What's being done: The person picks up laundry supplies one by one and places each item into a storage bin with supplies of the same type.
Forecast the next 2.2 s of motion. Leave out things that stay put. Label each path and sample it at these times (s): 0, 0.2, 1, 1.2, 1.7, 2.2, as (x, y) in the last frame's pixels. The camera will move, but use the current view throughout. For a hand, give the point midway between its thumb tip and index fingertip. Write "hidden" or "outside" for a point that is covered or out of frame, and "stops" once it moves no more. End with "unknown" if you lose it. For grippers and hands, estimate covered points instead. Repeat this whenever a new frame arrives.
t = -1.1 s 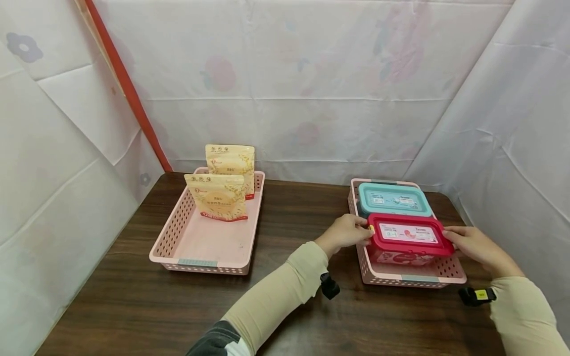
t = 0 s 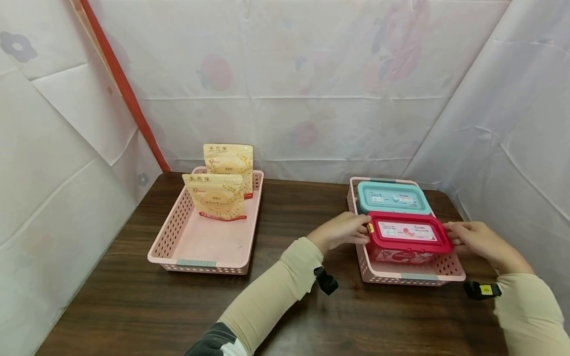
left hand: (363, 220) (362, 216) (352, 207) (345, 202) (324, 192) (303, 185)
right hand: (440, 226) (440, 223) (442, 212) (438, 209) (411, 203) (378, 197)

